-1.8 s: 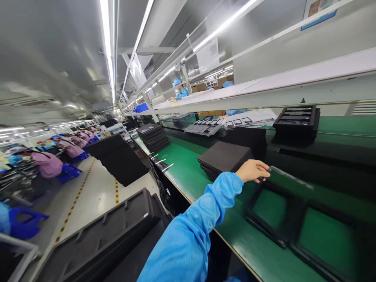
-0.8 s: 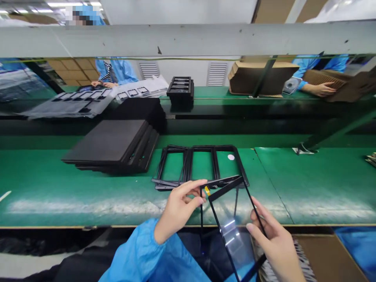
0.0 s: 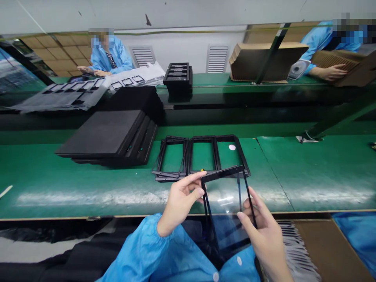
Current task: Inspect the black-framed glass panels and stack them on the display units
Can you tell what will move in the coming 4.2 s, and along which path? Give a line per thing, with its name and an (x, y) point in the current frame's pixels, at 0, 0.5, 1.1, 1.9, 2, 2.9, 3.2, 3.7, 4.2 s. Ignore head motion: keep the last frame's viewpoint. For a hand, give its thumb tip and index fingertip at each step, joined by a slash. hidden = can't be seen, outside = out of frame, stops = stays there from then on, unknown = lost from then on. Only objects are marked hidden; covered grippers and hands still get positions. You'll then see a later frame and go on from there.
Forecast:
black-bordered glass panel: (230, 213) (230, 214) (231, 219) (237, 228) (241, 233) (233, 213) (234, 215) (235, 226) (228, 233)
black plastic frame: (223, 213) (227, 214) (231, 219) (237, 228) (241, 233) (233, 213) (234, 215) (235, 226) (228, 233)
left hand: (207, 188)/(205, 172) (209, 189)/(207, 172) (212, 192)/(211, 178) (216, 203)/(219, 191) (223, 212)/(230, 190) (210, 194)/(203, 178) (211, 195)/(203, 180) (225, 202)/(231, 195) (235, 214)/(242, 203)
right hand: (240, 209)/(247, 190) (240, 210)/(246, 190) (253, 203)/(256, 183) (256, 196)/(252, 197) (246, 198)/(243, 196) (279, 200)/(266, 208) (280, 202)/(267, 208) (266, 210)/(260, 206) (253, 210)/(247, 206)

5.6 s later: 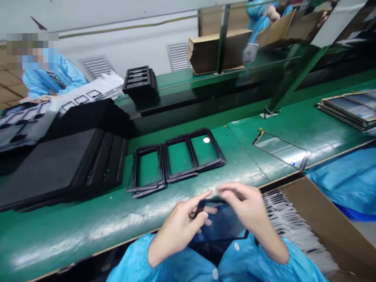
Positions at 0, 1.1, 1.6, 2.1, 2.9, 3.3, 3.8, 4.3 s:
black-bordered glass panel: (220, 222) (220, 191) (224, 196) (221, 191) (216, 203) (218, 197) (223, 198) (225, 200)
black plastic frame: (220, 222) (220, 191) (224, 196) (221, 191) (216, 203) (218, 197) (223, 198) (225, 200)
left hand: (207, 214)/(210, 192) (207, 209)/(205, 192) (209, 209)/(209, 195) (206, 221)/(206, 192) (203, 209)/(199, 179) (194, 191)/(200, 180) (185, 197)/(192, 188) (185, 196)/(191, 194)
right hand: (225, 192)/(220, 192) (244, 188)/(236, 172) (230, 191)/(234, 172) (229, 189)/(236, 170) (222, 196)/(228, 176) (224, 194)/(233, 176) (228, 204)/(226, 196) (227, 208)/(226, 201)

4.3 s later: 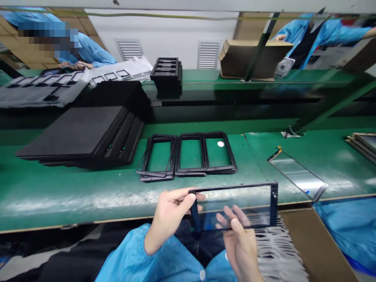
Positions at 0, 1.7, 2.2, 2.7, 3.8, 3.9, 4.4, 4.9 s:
black-bordered glass panel: (235, 208) (75, 135) (74, 131) stops
black plastic frame: (235, 208) (75, 135) (74, 131) stops
black-bordered glass panel: (297, 175) (297, 175) (297, 175) hidden (223, 222) (223, 223) (222, 217) (219, 219)
black plastic frame: hidden (156, 161) (156, 161) (157, 154) (212, 204) (213, 203) (217, 215) (215, 215)
left hand: (197, 192)/(200, 192) (25, 129)/(19, 129) (140, 134)/(138, 130) (154, 132)/(151, 128) (192, 189)/(193, 171) (192, 189)/(192, 171) (197, 193)/(197, 173) (195, 191)/(195, 172)
right hand: (234, 216)/(232, 209) (227, 186)/(225, 181) unknown

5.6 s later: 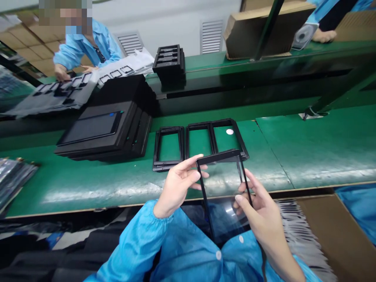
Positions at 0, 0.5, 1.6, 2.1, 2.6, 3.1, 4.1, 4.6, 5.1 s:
black-bordered glass panel: (227, 199) (226, 196) (231, 215) (230, 213) (220, 199) (217, 196) (214, 213) (216, 208) (217, 208)
black plastic frame: (225, 199) (225, 196) (230, 214) (228, 212) (220, 199) (216, 196) (215, 212) (217, 206) (218, 207)
left hand: (203, 172)/(201, 155) (205, 171)/(203, 155) (207, 187)/(208, 173) (206, 188)/(209, 176) (201, 183)/(201, 170) (190, 179)/(188, 169) (214, 193)/(224, 188) (204, 186)/(212, 187) (203, 188)/(209, 190)
right hand: (237, 192)/(244, 170) (238, 194)/(246, 172) (257, 177)/(250, 176) (247, 181)/(243, 177) (248, 177)/(237, 181) (256, 174)/(249, 188) (233, 190)/(229, 184) (236, 182)/(229, 182) (235, 181)/(229, 183)

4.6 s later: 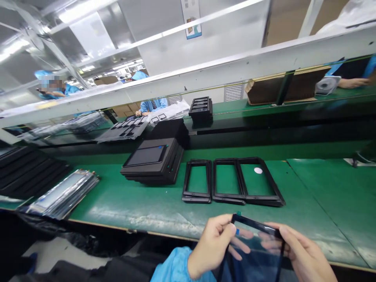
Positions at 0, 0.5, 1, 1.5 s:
black-bordered glass panel: (253, 255) (254, 256) (250, 266) (251, 263)
black plastic frame: (253, 255) (254, 256) (250, 266) (251, 263)
left hand: (239, 223)/(246, 228) (237, 224)/(242, 231) (232, 219)/(236, 216) (228, 220)/(231, 213)
right hand: (274, 227)/(265, 226) (272, 226)/(265, 228) (274, 231)/(267, 216) (271, 229)/(264, 215)

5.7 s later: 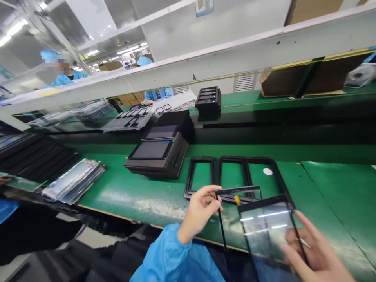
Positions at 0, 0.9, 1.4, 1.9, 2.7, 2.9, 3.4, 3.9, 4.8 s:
black-bordered glass panel: (273, 244) (258, 249) (257, 246) (257, 243) (260, 256) (260, 259) (262, 247) (257, 237) (257, 246)
black plastic frame: (244, 231) (249, 241) (254, 244) (255, 242) (260, 256) (260, 259) (262, 247) (257, 237) (257, 246)
left hand: (221, 201)/(220, 188) (228, 211)/(228, 194) (231, 212)/(230, 194) (233, 210)/(230, 192) (237, 225)/(236, 208) (234, 223)/(234, 208) (245, 219)/(249, 206) (230, 207)/(225, 196) (255, 225)/(261, 226)
right hand: (276, 240)/(286, 215) (268, 235)/(275, 214) (267, 234)/(275, 214) (266, 235)/(274, 213) (286, 218)/(276, 216) (288, 221)/(278, 220) (286, 227)/(273, 224) (309, 227)/(295, 239) (293, 239)/(285, 233)

